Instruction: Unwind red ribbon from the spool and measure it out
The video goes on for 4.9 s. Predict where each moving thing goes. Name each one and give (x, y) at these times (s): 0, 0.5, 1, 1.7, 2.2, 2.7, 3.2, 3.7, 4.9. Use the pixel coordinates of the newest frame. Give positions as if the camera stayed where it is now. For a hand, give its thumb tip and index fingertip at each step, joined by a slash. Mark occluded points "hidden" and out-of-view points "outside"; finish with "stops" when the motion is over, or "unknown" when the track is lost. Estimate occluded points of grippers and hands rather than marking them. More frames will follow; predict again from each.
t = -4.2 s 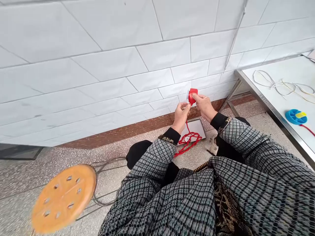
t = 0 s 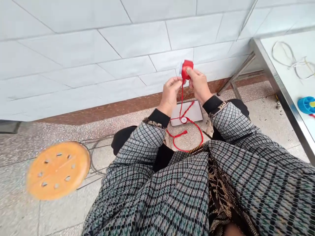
red ribbon spool: (187, 69) (181, 74) (184, 81) (187, 84) (187, 84) (187, 87) (186, 87) (184, 84) (188, 79)
left hand: (185, 79)/(183, 80) (181, 82)/(179, 82) (183, 84)/(184, 88) (187, 92)/(187, 94) (186, 93)/(186, 99) (185, 94)/(179, 99) (187, 96)/(180, 85) (187, 91)/(181, 75) (187, 90)/(186, 91)
right hand: (185, 63)/(187, 74) (179, 74)/(180, 79) (183, 78)/(185, 81) (189, 78)/(189, 80) (190, 78)/(191, 81) (190, 82)/(192, 84) (190, 82)/(192, 85) (185, 75)/(185, 85) (185, 82)/(186, 85)

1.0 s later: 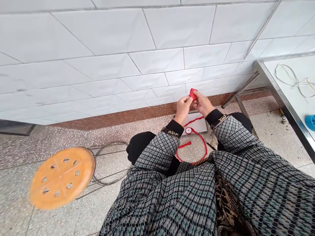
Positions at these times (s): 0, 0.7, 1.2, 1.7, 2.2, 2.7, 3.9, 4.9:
red ribbon spool: (193, 94) (196, 97) (196, 98) (195, 100) (195, 100) (194, 98) (197, 93) (201, 96)
left hand: (192, 98)/(193, 101) (196, 104)/(196, 106) (195, 105)/(194, 111) (193, 106)/(188, 111) (196, 108)/(189, 98) (197, 104)/(191, 89) (196, 103)/(195, 104) (197, 103)/(191, 111)
right hand: (193, 92)/(194, 95) (197, 92)/(198, 94) (198, 92)/(200, 95) (199, 95)/(201, 97) (199, 96)/(201, 98) (196, 90)/(195, 98) (195, 96)/(195, 98) (199, 93)/(200, 96)

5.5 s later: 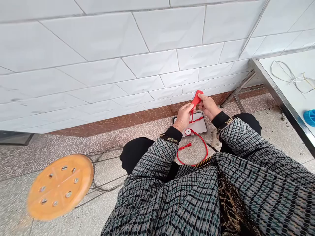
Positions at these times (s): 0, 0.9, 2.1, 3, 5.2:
red ribbon spool: (198, 97) (198, 100) (194, 106) (191, 102) (225, 76)
length of red ribbon: (193, 141) (193, 141) (191, 143) (190, 143) (198, 135)
left hand: (196, 101)/(193, 109) (193, 108)/(194, 110) (192, 114)/(194, 101) (189, 112)/(188, 95) (185, 106)/(186, 99)
right hand: (197, 94)/(199, 97) (199, 95)/(201, 96) (197, 102)/(200, 103) (192, 100)/(194, 103) (221, 74)/(223, 83)

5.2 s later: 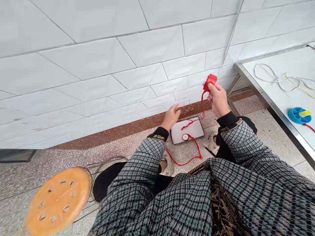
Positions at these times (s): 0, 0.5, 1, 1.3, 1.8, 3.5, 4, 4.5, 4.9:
red ribbon spool: (211, 82) (220, 83) (206, 84) (195, 88) (185, 93) (191, 97) (190, 99) (190, 104) (189, 106)
length of red ribbon: (190, 141) (189, 142) (188, 142) (186, 145) (182, 147) (185, 146) (185, 147) (182, 147) (182, 146)
right hand: (206, 81)/(210, 89) (217, 79)/(220, 85) (202, 85)/(205, 91) (191, 92)/(190, 94) (183, 95)/(184, 98) (191, 95)/(193, 97) (192, 96)/(195, 98) (193, 101)/(194, 101) (192, 102)/(192, 102)

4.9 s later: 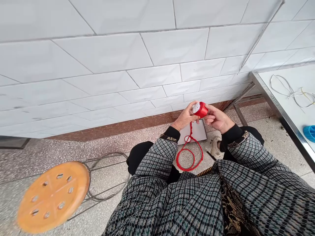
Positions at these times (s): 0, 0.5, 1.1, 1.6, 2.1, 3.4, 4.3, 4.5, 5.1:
red ribbon spool: (200, 109) (197, 106) (204, 102) (204, 103) (203, 106) (198, 108) (203, 107) (202, 108) (201, 113)
left hand: (203, 118)/(199, 102) (201, 114)/(195, 98) (201, 109)/(197, 106) (200, 110)/(196, 110) (202, 114)/(199, 116) (200, 116)/(191, 100) (204, 112)/(198, 106) (204, 114)/(202, 117) (204, 121)/(206, 120)
right hand: (204, 106)/(204, 106) (201, 102)/(203, 105) (204, 99)/(207, 105) (204, 100)/(208, 104) (204, 101)/(209, 105) (202, 105)/(205, 106) (202, 106)/(206, 109) (204, 105)/(207, 107) (205, 106)/(199, 110)

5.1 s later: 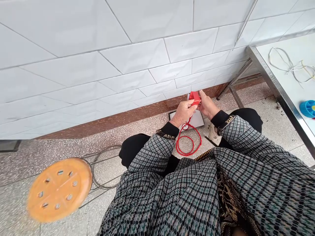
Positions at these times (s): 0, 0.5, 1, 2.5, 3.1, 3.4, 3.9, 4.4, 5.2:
red ribbon spool: (195, 98) (196, 96) (194, 96) (198, 91) (194, 96) (193, 98) (191, 96) (193, 94) (227, 74)
length of red ribbon: (188, 138) (189, 138) (189, 137) (189, 137) (188, 137) (189, 136) (189, 136) (188, 136) (131, 120)
left hand: (198, 106)/(201, 105) (197, 104)/(200, 106) (197, 103)/(195, 109) (197, 100)/(194, 102) (196, 104)/(189, 109) (197, 107)/(189, 89) (196, 103)/(190, 88) (196, 100)/(190, 88) (71, 117)/(107, 114)
right hand: (199, 91)/(192, 95) (196, 91)/(196, 94) (197, 91)/(199, 92) (196, 86)/(203, 91) (198, 92)/(199, 91) (197, 95)/(197, 94) (191, 91)/(195, 99) (191, 90)/(197, 96) (233, 66)/(229, 71)

